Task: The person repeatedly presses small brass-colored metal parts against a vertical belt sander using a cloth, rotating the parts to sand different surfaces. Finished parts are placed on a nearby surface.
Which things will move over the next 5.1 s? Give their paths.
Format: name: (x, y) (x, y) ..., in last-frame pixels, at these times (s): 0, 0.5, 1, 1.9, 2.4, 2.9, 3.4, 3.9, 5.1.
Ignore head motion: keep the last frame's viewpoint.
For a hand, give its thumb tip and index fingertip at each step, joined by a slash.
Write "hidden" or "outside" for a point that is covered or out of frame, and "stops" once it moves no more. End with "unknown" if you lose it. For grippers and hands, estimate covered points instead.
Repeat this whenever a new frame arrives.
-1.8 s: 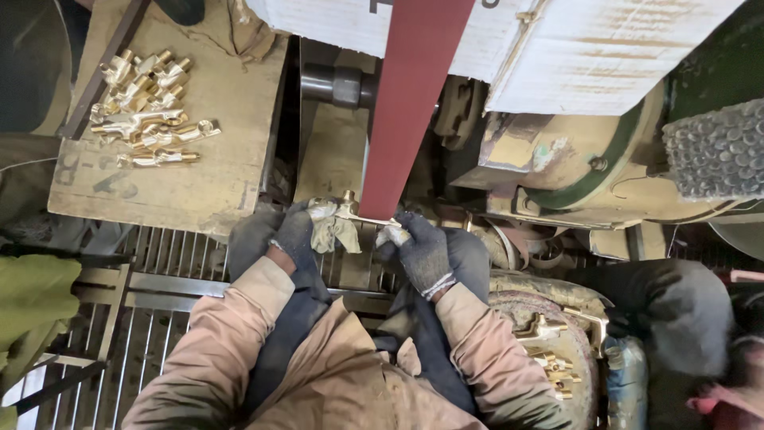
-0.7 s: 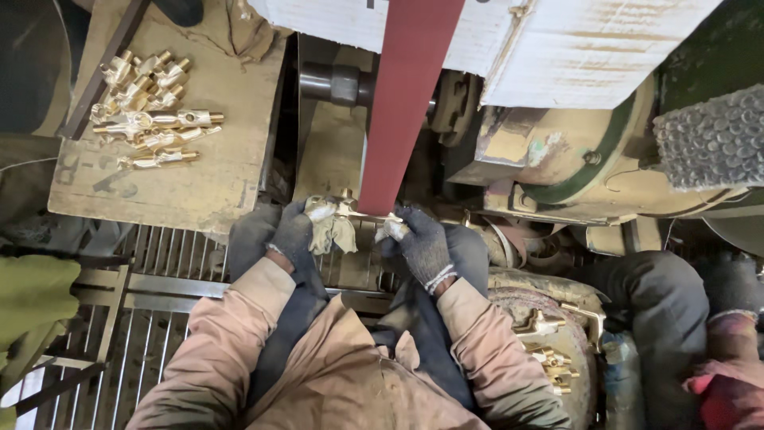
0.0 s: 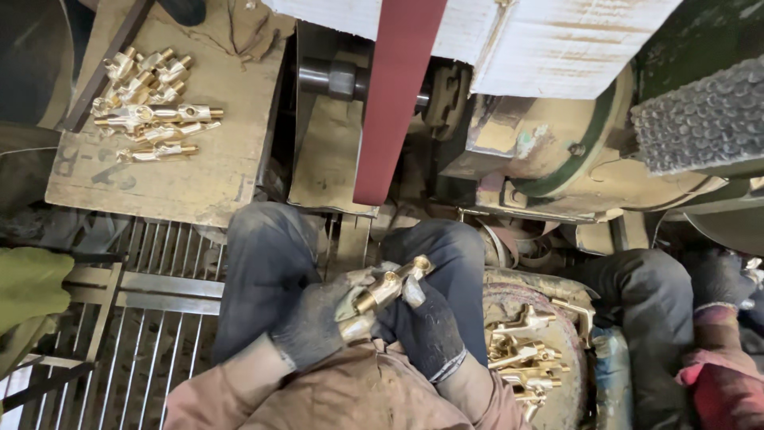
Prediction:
brass valve body: (389, 285) (449, 285) (373, 307) (376, 213) (371, 207) (367, 205) (370, 207) (370, 206) (391, 249)
dirty beige cloth: (355, 305) (253, 263) (326, 285) (331, 219) (336, 219) (341, 218) (339, 218) (341, 219) (343, 255)
left hand: (369, 319)/(375, 283) (274, 279)/(240, 232) (337, 308)/(352, 265) (346, 225)/(343, 203) (348, 213)/(349, 202) (348, 200)/(352, 197) (349, 207)/(352, 198) (347, 209)/(351, 201) (352, 261)/(361, 242)
right hand: (411, 285)/(381, 269) (472, 281)/(436, 275) (398, 302)/(383, 281) (393, 224)/(395, 200) (395, 211)/(392, 196) (392, 196)/(388, 200) (395, 206)/(394, 193) (401, 200)/(394, 193) (417, 259)/(417, 236)

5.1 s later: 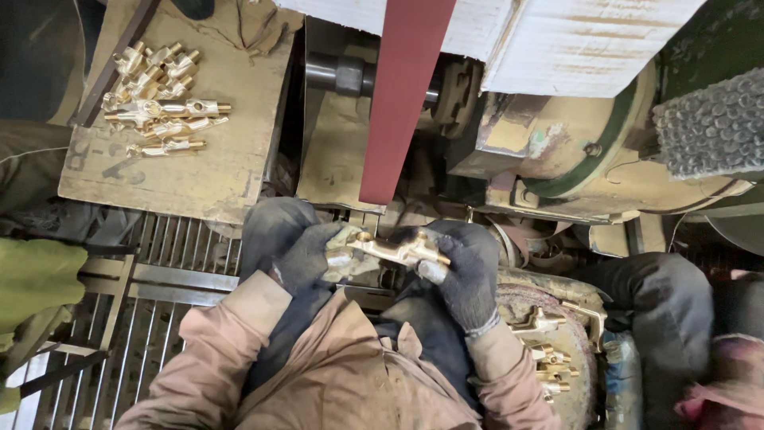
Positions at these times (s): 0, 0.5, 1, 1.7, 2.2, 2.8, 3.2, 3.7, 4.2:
brass valve body: (396, 251) (397, 213) (384, 213) (376, 210) (396, 268) (569, 349) (580, 383) (561, 366) hidden
dirty beige cloth: (347, 256) (361, 223) (342, 224) (345, 226) (346, 250) (357, 249) (361, 250) (358, 250) (286, 211)
left hand: (356, 262)/(366, 243) (373, 211)/(377, 198) (347, 215)/(355, 206) (343, 212)/(352, 207) (350, 251)/(363, 236) (361, 256)/(368, 240) (365, 256)/(371, 241) (364, 257)/(372, 241) (296, 213)/(294, 186)
right hand: (422, 262)/(423, 238) (424, 217)/(417, 210) (409, 216)/(405, 198) (403, 205)/(396, 208) (406, 310)/(411, 269) (574, 375)/(571, 362) (573, 398)/(577, 395) (556, 381)/(558, 371) (445, 271)/(446, 255)

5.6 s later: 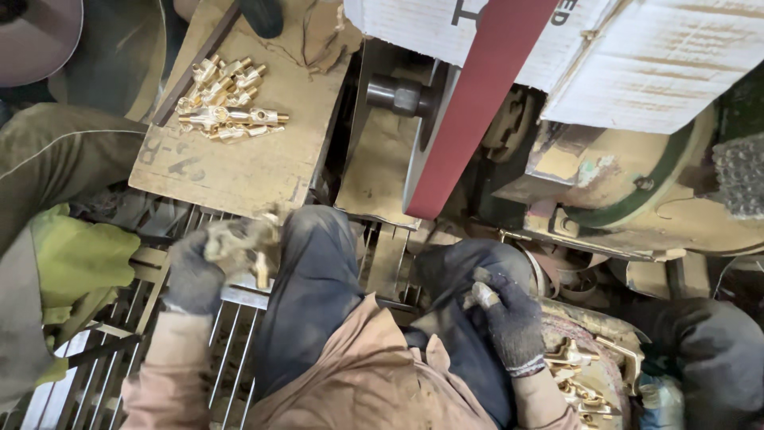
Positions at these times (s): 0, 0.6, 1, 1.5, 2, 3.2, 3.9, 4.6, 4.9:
brass valve body: (263, 251) (407, 319) (413, 299) (420, 234) (417, 229) (407, 233) (405, 234) (401, 274) (395, 222)
dirty beige cloth: (236, 246) (393, 300) (395, 294) (396, 241) (400, 238) (404, 255) (388, 259) (370, 258) (366, 221)
left hand: (248, 257)/(241, 226) (391, 304)/(406, 284) (389, 269)/(405, 273) (410, 249)/(412, 227) (419, 238)/(420, 224) (416, 236)/(422, 237) (403, 243)/(409, 238) (372, 275)/(388, 244) (375, 208)/(386, 193)
right hand: (480, 286)/(480, 271) (460, 301)/(444, 284) (482, 301)/(478, 262) (462, 251)/(475, 226) (454, 233)/(466, 215) (447, 178)/(440, 180) (449, 201)/(446, 212) (451, 299)/(447, 261) (436, 245)/(443, 236)

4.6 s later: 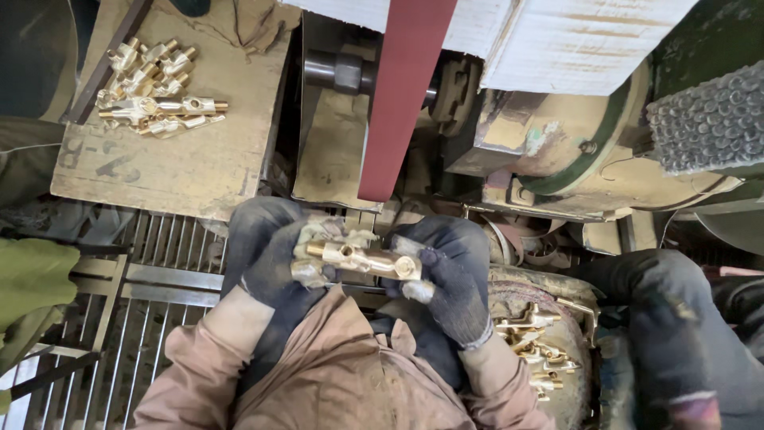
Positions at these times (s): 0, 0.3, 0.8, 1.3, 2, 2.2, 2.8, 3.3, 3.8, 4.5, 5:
brass valve body: (364, 259) (354, 208) (351, 195) (353, 192) (354, 195) (355, 194) (354, 197) (357, 194) (382, 251) (393, 314) (392, 273)
dirty beige cloth: (318, 248) (312, 210) (325, 208) (329, 207) (324, 205) (326, 205) (324, 211) (333, 206) (342, 271) (347, 296) (336, 277)
left hand: (320, 267)/(337, 232) (320, 195)/(331, 179) (338, 187)/(340, 174) (341, 186)/(346, 177) (333, 187)/(341, 179) (333, 184)/(341, 177) (331, 192)/(338, 182) (339, 182)/(345, 186) (358, 279)/(362, 253) (345, 271)/(373, 277) (350, 276)/(363, 254)
right hand: (403, 283)/(397, 244) (389, 228)/(395, 218) (391, 200)/(383, 200) (396, 197)/(390, 197) (388, 209)/(384, 192) (387, 207)/(386, 195) (390, 210)/(385, 197) (389, 194)/(382, 196) (427, 257)/(408, 238) (418, 302)/(394, 292) (408, 294)/(415, 255)

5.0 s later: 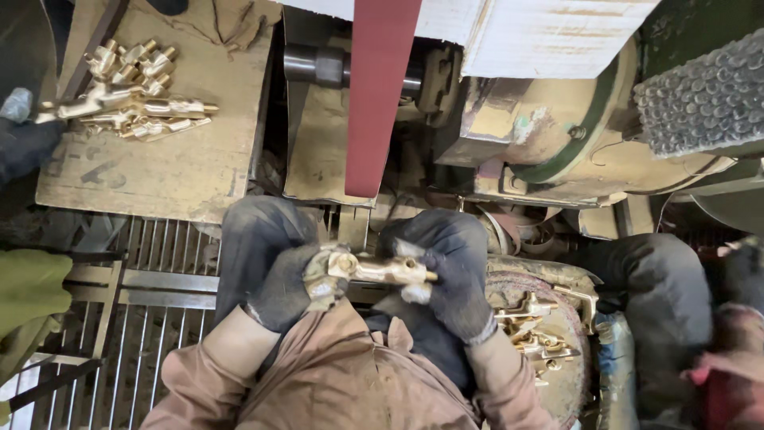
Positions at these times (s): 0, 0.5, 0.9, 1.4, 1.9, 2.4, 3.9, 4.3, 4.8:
brass valve body: (380, 270) (367, 206) (366, 200) (362, 197) (363, 198) (363, 197) (389, 251) (389, 207) (378, 210)
dirty beige cloth: (323, 277) (319, 221) (326, 216) (332, 214) (331, 214) (335, 213) (333, 256) (346, 219) (330, 224)
left hand: (337, 276)/(350, 252) (335, 223)/(333, 200) (335, 209)/(337, 202) (337, 193)/(345, 185) (337, 196)/(345, 184) (338, 193)/(349, 189) (351, 264)/(357, 239) (359, 206)/(363, 200) (337, 218)/(345, 206)
right hand: (397, 291)/(403, 250) (382, 217)/(390, 189) (389, 207)/(388, 185) (385, 194)/(386, 188) (384, 197)/(384, 181) (391, 189)/(385, 184) (411, 269)/(412, 233) (409, 218)/(422, 196) (402, 222)/(405, 200)

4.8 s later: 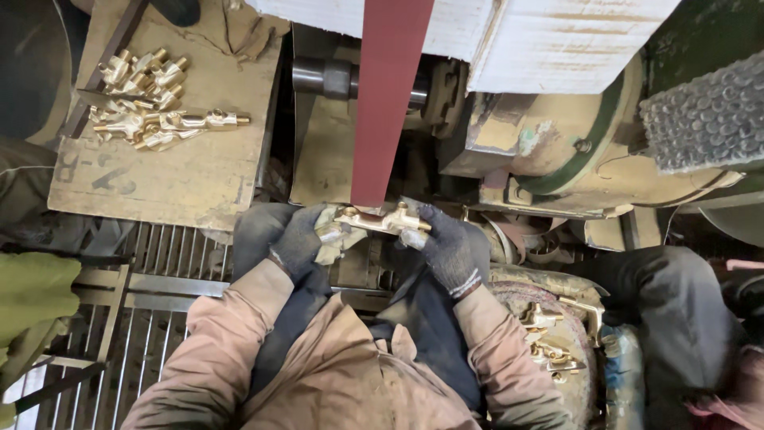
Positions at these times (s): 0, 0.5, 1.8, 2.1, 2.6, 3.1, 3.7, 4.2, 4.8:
brass valve body: (383, 221) (371, 209) (462, 289) (536, 321) (581, 426) (538, 408) hidden hidden hidden
brass valve body: (209, 121) (209, 121) (209, 121) (209, 121) (209, 121) (209, 121) (209, 121) (214, 119) (212, 144)
dirty beige cloth: (335, 234) (338, 224) (343, 246) (348, 245) (342, 244) (222, 231) (209, 219) (200, 96) (175, 130)
left hand: (342, 228)/(350, 216) (340, 212)/(347, 205) (348, 241)/(354, 221) (351, 246)/(354, 220) (339, 244)/(348, 225) (245, 234)/(230, 207) (230, 218)/(208, 192) (212, 96)/(194, 75) (201, 130)/(180, 106)
right hand: (407, 233)/(410, 211) (396, 204)/(399, 187) (459, 345)/(466, 295) (534, 365)/(539, 335) outside (553, 426)/(555, 417) (472, 301)/(464, 284) (425, 267)/(424, 250) (429, 269)/(426, 254)

